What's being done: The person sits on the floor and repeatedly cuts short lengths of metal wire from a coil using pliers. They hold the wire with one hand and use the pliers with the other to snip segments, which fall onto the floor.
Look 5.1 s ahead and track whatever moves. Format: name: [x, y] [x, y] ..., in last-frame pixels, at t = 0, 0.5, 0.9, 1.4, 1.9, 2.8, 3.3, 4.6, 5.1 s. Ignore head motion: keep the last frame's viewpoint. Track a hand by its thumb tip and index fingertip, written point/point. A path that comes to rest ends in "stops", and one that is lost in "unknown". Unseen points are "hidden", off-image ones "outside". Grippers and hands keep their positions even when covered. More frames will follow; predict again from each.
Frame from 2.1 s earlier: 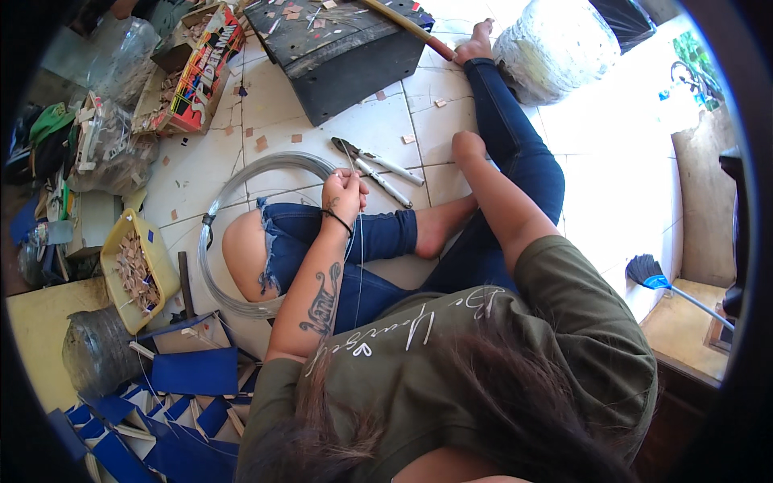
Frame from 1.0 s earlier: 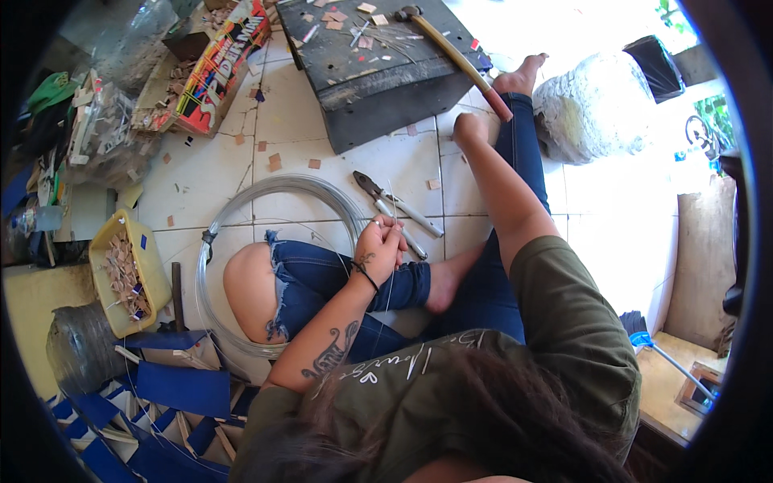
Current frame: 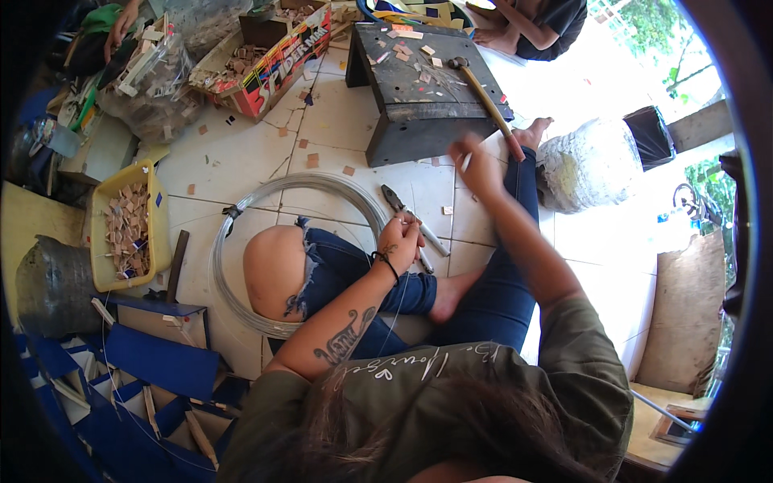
long-handled metal pliers: [408, 217] [413, 221] [448, 228] [435, 233] [433, 238] [427, 232] stops
thin metal wire strand: [406, 275] [397, 273] [390, 283] [386, 284] [382, 285] [379, 291] [377, 292] [381, 286] [383, 287]
left hand: [417, 223]/[418, 226] [408, 218]/[411, 208] [413, 221]/[418, 219] [411, 226]/[417, 227] [410, 226]/[415, 228] [402, 236]/[405, 240] [399, 236]/[401, 240] [400, 223]/[405, 227] [403, 225]/[406, 231]
right hand: [450, 152]/[455, 147] [428, 244]/[437, 225] [461, 268]/[447, 248] [455, 276]/[443, 259] [448, 276]/[440, 260] [432, 263]/[429, 261] [429, 260]/[429, 264] [450, 274]/[434, 252] [445, 276]/[432, 269]

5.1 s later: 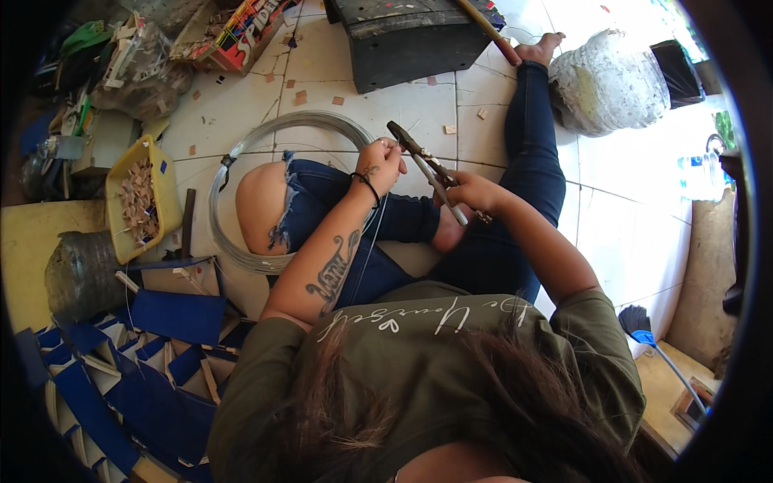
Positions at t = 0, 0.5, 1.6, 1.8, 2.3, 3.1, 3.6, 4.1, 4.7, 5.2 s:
left hand: [397, 148]/[402, 154] [395, 149]/[401, 156] [399, 163]/[401, 165] [398, 163]/[400, 167] [398, 160]/[400, 165] [395, 148]/[398, 151] [395, 150]/[398, 152] [402, 163]/[406, 164] [398, 163]/[402, 169] [396, 152]/[400, 155]
right hand: [447, 199]/[434, 192] [447, 197]/[430, 177] [436, 185]/[439, 190] [433, 184]/[437, 190] [433, 184]/[437, 186] [443, 196]/[429, 187] [442, 199]/[437, 207] [441, 188]/[438, 185] [435, 187]/[438, 190] [447, 192]/[431, 176]

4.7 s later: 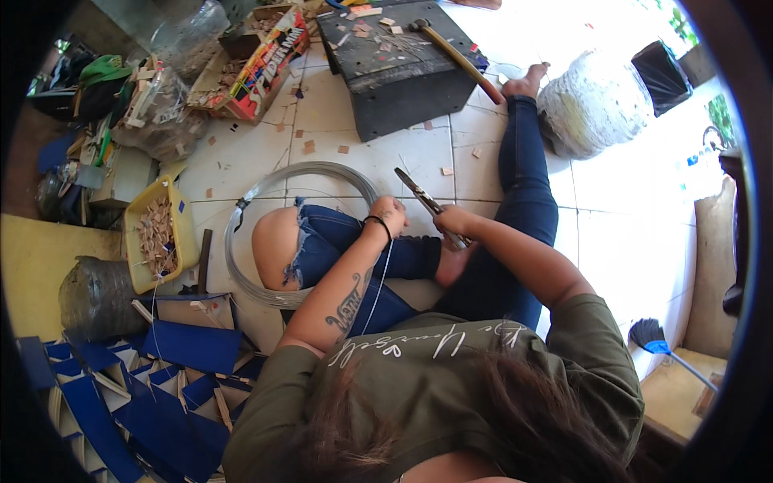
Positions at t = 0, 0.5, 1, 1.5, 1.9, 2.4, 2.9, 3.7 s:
right hand: [436, 226]/[440, 228] [446, 230]/[432, 215] [444, 238]/[433, 227] [442, 233]/[438, 230] [436, 226]/[437, 232] [434, 228]/[436, 230] [446, 233]/[431, 220] [444, 240]/[435, 235]

